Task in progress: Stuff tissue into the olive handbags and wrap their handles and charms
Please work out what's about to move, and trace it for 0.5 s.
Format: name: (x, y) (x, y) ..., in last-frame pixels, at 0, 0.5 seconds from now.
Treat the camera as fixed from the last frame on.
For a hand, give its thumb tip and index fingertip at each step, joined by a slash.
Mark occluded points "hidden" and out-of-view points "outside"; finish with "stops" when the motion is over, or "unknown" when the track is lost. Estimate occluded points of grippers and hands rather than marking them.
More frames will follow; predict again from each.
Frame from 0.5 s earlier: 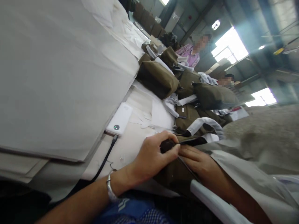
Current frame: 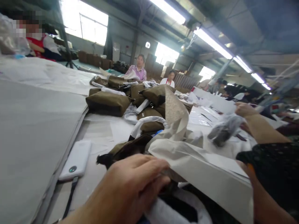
olive handbag with white-wrapped handles: (145, 174) (156, 172)
left hand: (158, 171)/(169, 161) (179, 161)/(184, 122)

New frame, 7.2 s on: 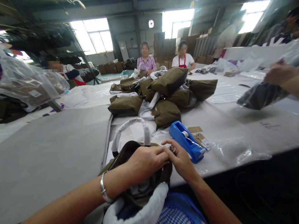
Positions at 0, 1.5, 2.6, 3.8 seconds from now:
olive handbag with white-wrapped handles: (138, 177) (131, 171) (149, 153) (136, 170)
left hand: (166, 159)/(164, 159) (146, 158)/(146, 159) (107, 146)/(108, 145) (132, 148)/(134, 161)

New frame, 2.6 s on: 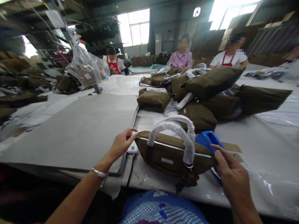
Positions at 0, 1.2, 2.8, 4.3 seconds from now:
olive handbag with white-wrapped handles: (174, 154) (166, 169) (170, 176) (136, 139)
left hand: (136, 134)/(136, 133) (167, 146)/(163, 158) (175, 156)/(170, 163) (111, 100)/(116, 103)

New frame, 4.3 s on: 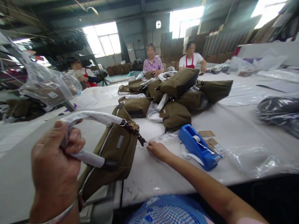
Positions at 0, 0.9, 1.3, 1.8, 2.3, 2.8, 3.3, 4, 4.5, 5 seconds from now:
olive handbag with white-wrapped handles: (111, 156) (151, 162) (147, 162) (149, 161) (153, 166) (151, 171) (153, 169) (156, 171) (154, 172) (152, 171)
white serrated tie strip: hidden (189, 150) (173, 150) (168, 157) (165, 156) (155, 151) (169, 158) (158, 149) (155, 148) (148, 152)
left hand: (71, 122)/(79, 123) (156, 135)/(153, 131) (157, 137)/(151, 137) (158, 142)/(154, 137) (154, 142)/(155, 160) (151, 140)/(153, 146) (152, 139)/(152, 137) (152, 145)/(157, 140) (151, 146)/(154, 137) (139, 140)/(136, 135)
right hand: (150, 150)/(148, 150) (201, 159)/(203, 160) (197, 145)/(183, 146) (165, 154)/(162, 161) (159, 148)/(154, 153) (156, 158)/(155, 161) (167, 165)/(165, 159) (159, 146)/(160, 155) (157, 148)/(156, 146) (165, 161)/(156, 160)

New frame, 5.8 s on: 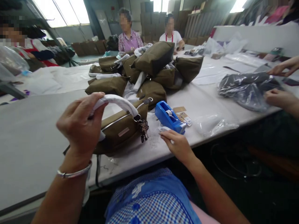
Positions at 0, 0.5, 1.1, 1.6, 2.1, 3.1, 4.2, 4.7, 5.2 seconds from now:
olive handbag with white-wrapped handles: (119, 131) (109, 134) stops
white serrated tie strip: (99, 112) (116, 124) stops
left hand: (106, 106)/(104, 94) (120, 139)/(119, 133) (128, 148)/(134, 143) (137, 146)/(141, 138) (141, 148)/(145, 150) (139, 130)/(139, 125) (133, 126)/(134, 125) (135, 126)/(136, 125) (143, 123)/(144, 121)
right hand: (163, 136)/(159, 133) (154, 141)/(151, 141) (149, 136)/(146, 137) (150, 144)/(143, 141) (167, 137)/(163, 132) (160, 121)/(157, 121) (148, 123)/(144, 122) (159, 122)/(159, 120) (155, 123)/(153, 123)

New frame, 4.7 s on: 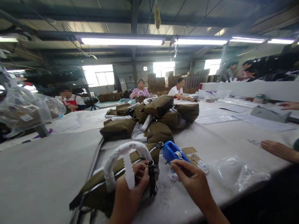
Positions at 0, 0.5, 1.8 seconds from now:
left hand: (147, 170)/(147, 168) (155, 167)/(155, 164) (158, 172)/(161, 174)
right hand: (171, 166)/(170, 163) (167, 167)/(165, 167) (161, 173)/(160, 173)

